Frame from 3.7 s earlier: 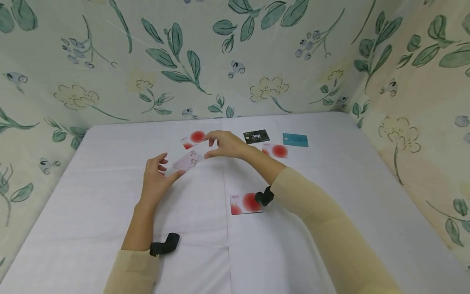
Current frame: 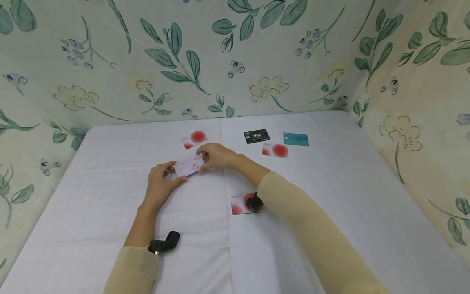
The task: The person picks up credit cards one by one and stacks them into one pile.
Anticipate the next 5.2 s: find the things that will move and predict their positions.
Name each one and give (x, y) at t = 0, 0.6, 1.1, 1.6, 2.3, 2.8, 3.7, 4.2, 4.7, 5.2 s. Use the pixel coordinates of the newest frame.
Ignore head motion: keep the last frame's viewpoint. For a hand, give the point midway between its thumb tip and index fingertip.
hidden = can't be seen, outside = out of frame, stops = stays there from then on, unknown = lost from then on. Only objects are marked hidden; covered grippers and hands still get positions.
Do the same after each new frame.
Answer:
pale pink floral card: (189, 165) (194, 166) (198, 168) (204, 169) (215, 171) (224, 174) (242, 186) (247, 192) (248, 196) (248, 200)
left hand: (184, 171) (188, 172) (192, 172) (197, 173) (208, 176) (216, 179) (232, 190) (238, 196) (238, 200) (237, 204)
right hand: (201, 164) (207, 165) (211, 167) (216, 169) (228, 172) (238, 176) (257, 188) (262, 196) (262, 200) (261, 202)

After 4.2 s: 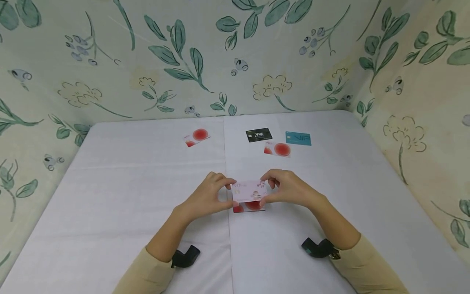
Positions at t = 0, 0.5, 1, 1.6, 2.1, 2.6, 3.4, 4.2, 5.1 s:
pale pink floral card: (249, 191) (250, 195) (249, 198) stops
left hand: (240, 194) (239, 199) (239, 203) (239, 205) (239, 205) (237, 203) (246, 186) (257, 154) (271, 141)
right hand: (264, 194) (264, 199) (262, 201) (264, 204) (265, 204) (265, 204) (265, 190) (273, 160) (289, 144)

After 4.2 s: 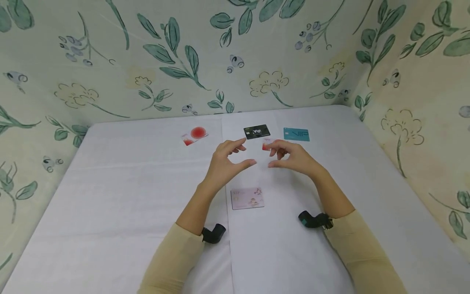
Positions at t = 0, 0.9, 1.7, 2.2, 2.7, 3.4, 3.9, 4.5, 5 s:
left hand: (254, 151) (268, 138) (265, 145) (268, 146) (271, 146) (269, 146) stops
right hand: (271, 157) (287, 141) (291, 145) (290, 146) (290, 148) (290, 149) (289, 149) (289, 149) (285, 151)

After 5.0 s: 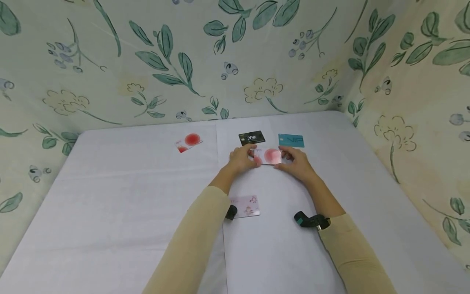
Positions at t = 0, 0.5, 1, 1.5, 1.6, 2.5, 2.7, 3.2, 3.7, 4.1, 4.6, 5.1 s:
white card with red circles: (267, 156) (264, 159) (257, 161) (251, 163) (250, 163) (247, 178) (245, 184) (242, 194) (241, 199) (242, 202) stops
left hand: (262, 154) (259, 158) (250, 162) (245, 164) (243, 165) (238, 181) (236, 187) (234, 199) (232, 204) (235, 207) stops
right hand: (280, 156) (276, 160) (269, 163) (265, 164) (263, 165) (263, 180) (261, 186) (258, 196) (257, 202) (258, 204) stops

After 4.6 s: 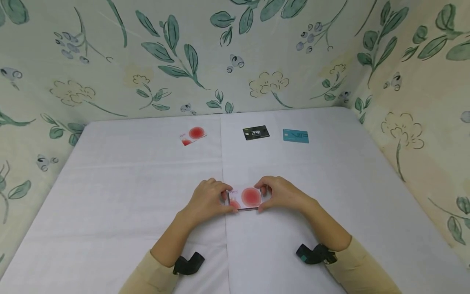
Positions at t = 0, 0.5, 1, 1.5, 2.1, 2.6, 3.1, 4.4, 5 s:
left hand: (237, 203) (236, 204) (235, 204) (235, 204) (233, 196) (228, 186) (223, 171) (195, 148) (187, 142)
right hand: (260, 201) (260, 202) (260, 203) (259, 202) (262, 196) (260, 186) (252, 176) (226, 146) (217, 139)

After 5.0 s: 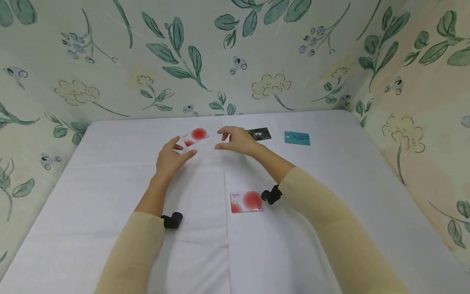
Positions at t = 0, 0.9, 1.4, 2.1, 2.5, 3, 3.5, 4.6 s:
white card with red circles: (195, 136) (195, 136) (195, 138) (194, 138) (196, 140) (198, 147) (201, 152) (213, 152)
left hand: (190, 143) (186, 139) (187, 140) (187, 141) (188, 142) (191, 148) (195, 153) (207, 153)
right hand: (220, 140) (206, 138) (207, 140) (210, 139) (208, 139) (211, 147) (214, 151) (228, 152)

